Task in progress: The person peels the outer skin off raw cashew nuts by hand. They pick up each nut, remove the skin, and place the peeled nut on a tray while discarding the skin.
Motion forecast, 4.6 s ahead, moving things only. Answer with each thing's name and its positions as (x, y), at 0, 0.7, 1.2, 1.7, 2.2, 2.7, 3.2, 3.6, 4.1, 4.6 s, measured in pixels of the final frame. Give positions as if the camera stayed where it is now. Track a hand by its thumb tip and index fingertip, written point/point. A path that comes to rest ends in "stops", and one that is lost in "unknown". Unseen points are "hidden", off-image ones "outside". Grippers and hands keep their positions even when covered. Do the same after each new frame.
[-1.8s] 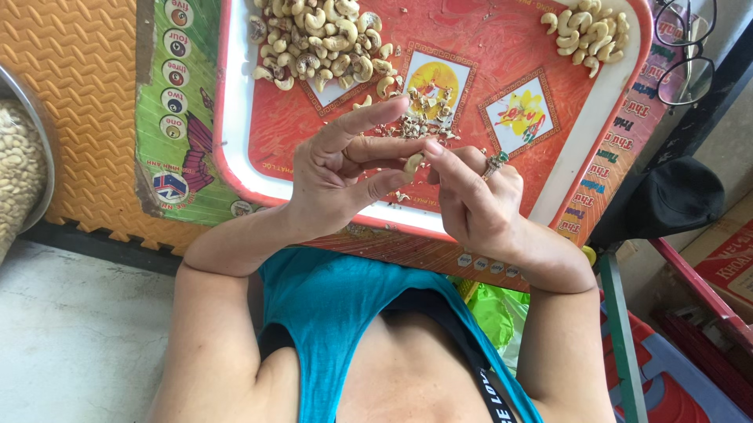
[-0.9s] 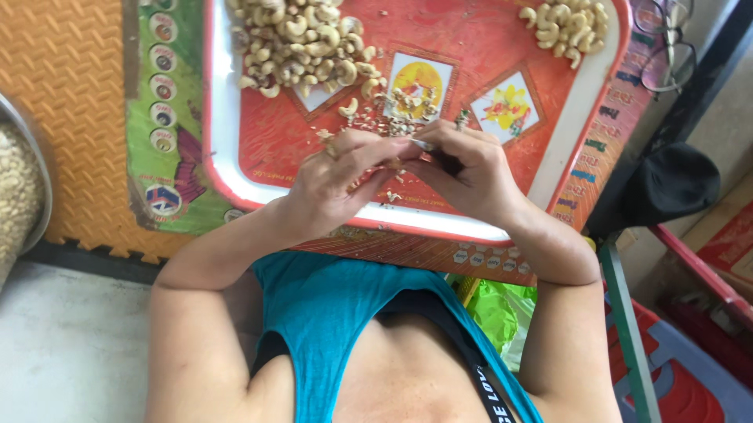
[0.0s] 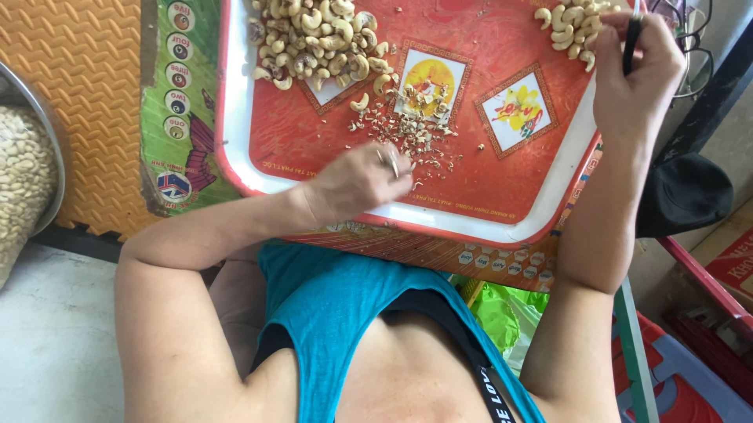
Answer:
small dark-handled peeling knife: (632, 38) (488, 169) (424, 200) (412, 203) hidden hidden hidden hidden (415, 206) (415, 206)
pale cashew nut: (360, 102) (403, 140) (401, 185) (396, 186) (395, 189) (396, 193) (399, 195) (403, 195) (395, 194) (395, 190)
left hand: (397, 170)/(399, 179) (393, 159)/(406, 132) (395, 206)/(403, 168) (394, 211)/(390, 172) (398, 213)/(390, 178) (401, 213)/(398, 180) (399, 212)/(391, 170) (405, 213)/(394, 175) (397, 211)/(392, 178) (401, 201)/(396, 172)
right hand: (612, 33)/(602, 23) (512, 169)/(492, 133) (446, 205)/(420, 176) (440, 206)/(411, 186) (437, 207)/(402, 190) (435, 204)/(402, 185) (431, 205)/(400, 184) (435, 201)/(409, 185) (436, 207)/(410, 183) (438, 201)/(406, 178)

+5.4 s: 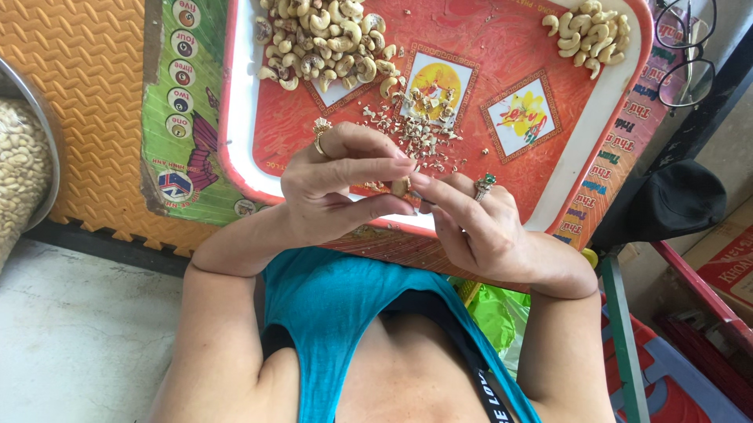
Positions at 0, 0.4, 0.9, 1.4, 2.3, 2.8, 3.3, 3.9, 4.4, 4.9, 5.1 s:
small dark-handled peeling knife: (424, 206) (428, 201) (434, 195) (440, 189) hidden hidden (455, 196) (451, 188) (542, 102) (619, 28) (449, 28)
pale cashew nut: (400, 186) (400, 188) (400, 192) (406, 183) (409, 184) (416, 184) (419, 186) (400, 167) hidden hidden hidden
left hand: (408, 202)/(405, 167) (404, 194)/(408, 166) (411, 205)/(412, 168) (401, 199)/(408, 164) (402, 193)/(408, 164) (404, 195)/(414, 162) (405, 194)/(416, 148) (382, 164)/(408, 137) (355, 259)/(350, 264) (292, 270)/(299, 244) (261, 202)/(242, 175)
right hand: (441, 205)/(419, 178) (441, 208)/(413, 180) (438, 206)/(411, 178) (460, 198)/(436, 171) (453, 200)/(428, 173) (449, 200)/(423, 173) (458, 199)/(438, 173) (458, 202)/(451, 154) (554, 71)/(568, 103) (607, 7)/(610, 33) (442, 27)/(434, 17)

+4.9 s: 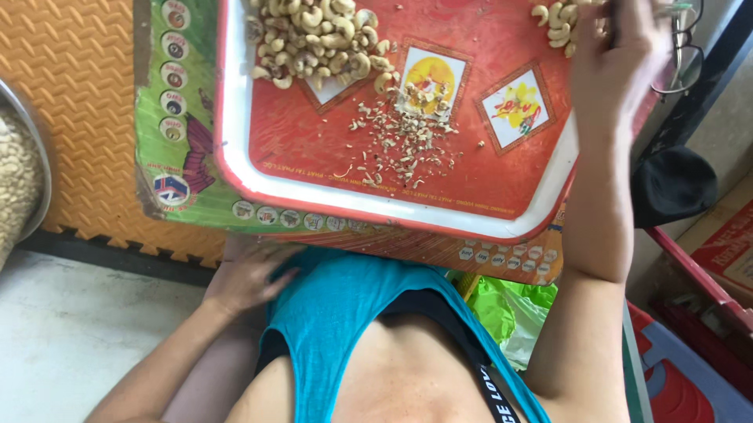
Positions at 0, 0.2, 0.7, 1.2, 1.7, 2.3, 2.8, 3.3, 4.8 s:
small dark-handled peeling knife: (611, 24) (444, 29) (363, 26) (463, 139) (514, 171) (459, 179) (453, 186) hidden (459, 180)
pale cashew nut: hidden hidden hidden (399, 140) (474, 126) (448, 155) (441, 168) (448, 176) (450, 162)
left hand: (296, 274)/(302, 248) (261, 207)/(241, 182) (247, 244)/(258, 240) (303, 164)/(322, 128) (449, 144)/(482, 93) (440, 181)/(461, 126) (443, 180)/(455, 152) (439, 185)/(456, 161) (443, 179)/(473, 136)
right hand: (598, 4)/(602, 28) (437, 29)/(429, 19) (354, 36)/(369, 36) (411, 144)/(412, 135) (529, 185)/(511, 102) (478, 196)/(469, 159) (476, 195)/(462, 167) (473, 198)/(459, 169) (482, 193)/(474, 157)

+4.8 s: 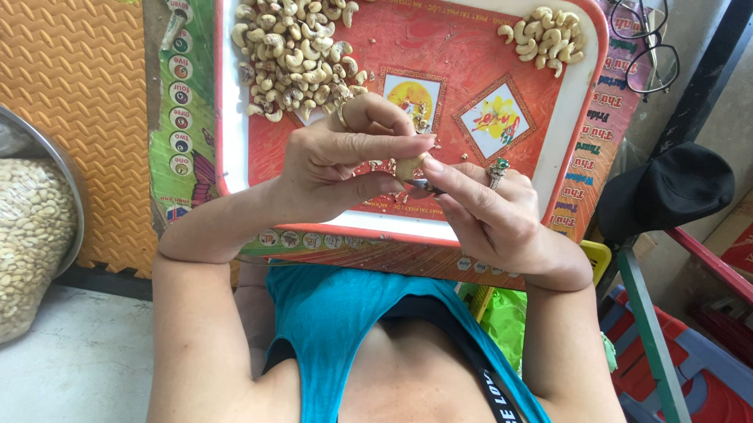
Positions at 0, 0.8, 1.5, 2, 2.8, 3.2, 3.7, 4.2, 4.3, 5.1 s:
small dark-handled peeling knife: (424, 184) (430, 173) (436, 163) (423, 182) hidden hidden hidden (423, 189) (422, 189) (450, 179)
pale cashew nut: (408, 168) (406, 174) (410, 143) (405, 153) (400, 164) (401, 167) (404, 167) (408, 174) (408, 172) (409, 163)
left hand: (399, 183)/(419, 142) (403, 180)/(414, 144) (400, 157)/(423, 113) (399, 181)/(400, 136) (401, 189)/(392, 153) (400, 184)/(393, 162) (405, 192)/(396, 159) (406, 188)/(405, 160) (406, 192)/(404, 159) (403, 185)/(409, 146)
right hand: (448, 196)/(433, 162) (448, 185)/(429, 163) (445, 180)/(432, 138) (436, 197)/(421, 160) (433, 194)/(416, 172) (440, 194)/(415, 175) (433, 190)/(416, 171) (444, 195)/(424, 166) (442, 194)/(423, 167) (457, 193)/(441, 153)

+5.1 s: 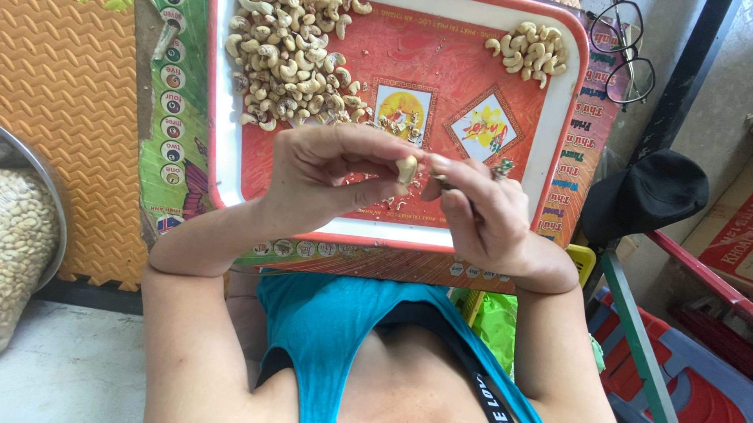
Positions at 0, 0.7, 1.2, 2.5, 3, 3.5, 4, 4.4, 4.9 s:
small dark-handled peeling knife: (445, 184) (425, 189) (440, 189) (483, 171) (478, 165) (471, 166) (444, 193) hidden hidden
pale cashew nut: (406, 169) (397, 165) (397, 151) (411, 183) (399, 161) (399, 158) (403, 170) (406, 189) (399, 197)
left hand: (400, 191)/(405, 153) (394, 182)/(393, 163) (374, 151)/(388, 125) (409, 209)/(422, 165) (397, 186)/(403, 144) (397, 186)/(406, 137) (406, 195)/(414, 154) (407, 211)/(417, 175) (400, 220)/(413, 184)
right hand: (452, 198)/(436, 160) (440, 202)/(424, 167) (447, 199)/(446, 147) (474, 183)/(460, 119) (483, 175)/(458, 122) (475, 176)/(454, 126) (442, 201)/(439, 163) (426, 204)/(402, 187) (430, 206)/(395, 195)

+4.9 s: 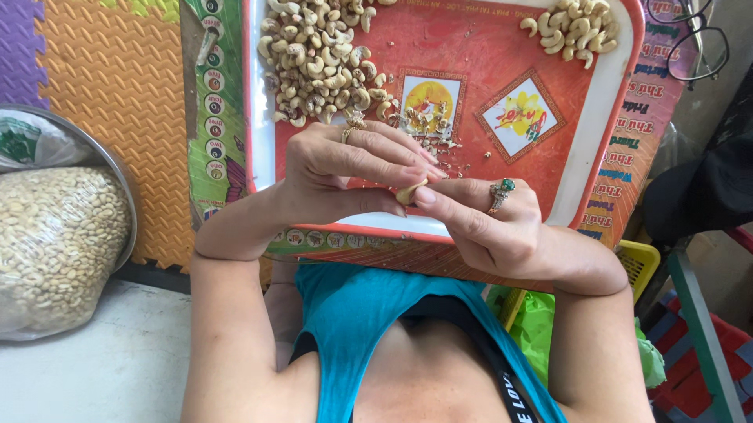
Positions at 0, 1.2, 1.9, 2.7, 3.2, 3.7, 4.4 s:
pale cashew nut: (409, 193) (412, 188) (415, 176) (411, 180) (415, 182) (416, 172) (411, 170)
left hand: (411, 217)/(422, 180) (424, 212)/(415, 178) (417, 198)/(420, 160) (417, 201)/(424, 164) (423, 202)/(422, 163) (416, 191)/(418, 151) (412, 192)/(417, 154)
right hand: (443, 202)/(404, 191) (447, 192)/(412, 182) (444, 193)/(425, 165) (444, 191)/(410, 175) (449, 184)/(413, 168) (449, 185)/(430, 158) (457, 172)/(418, 153)

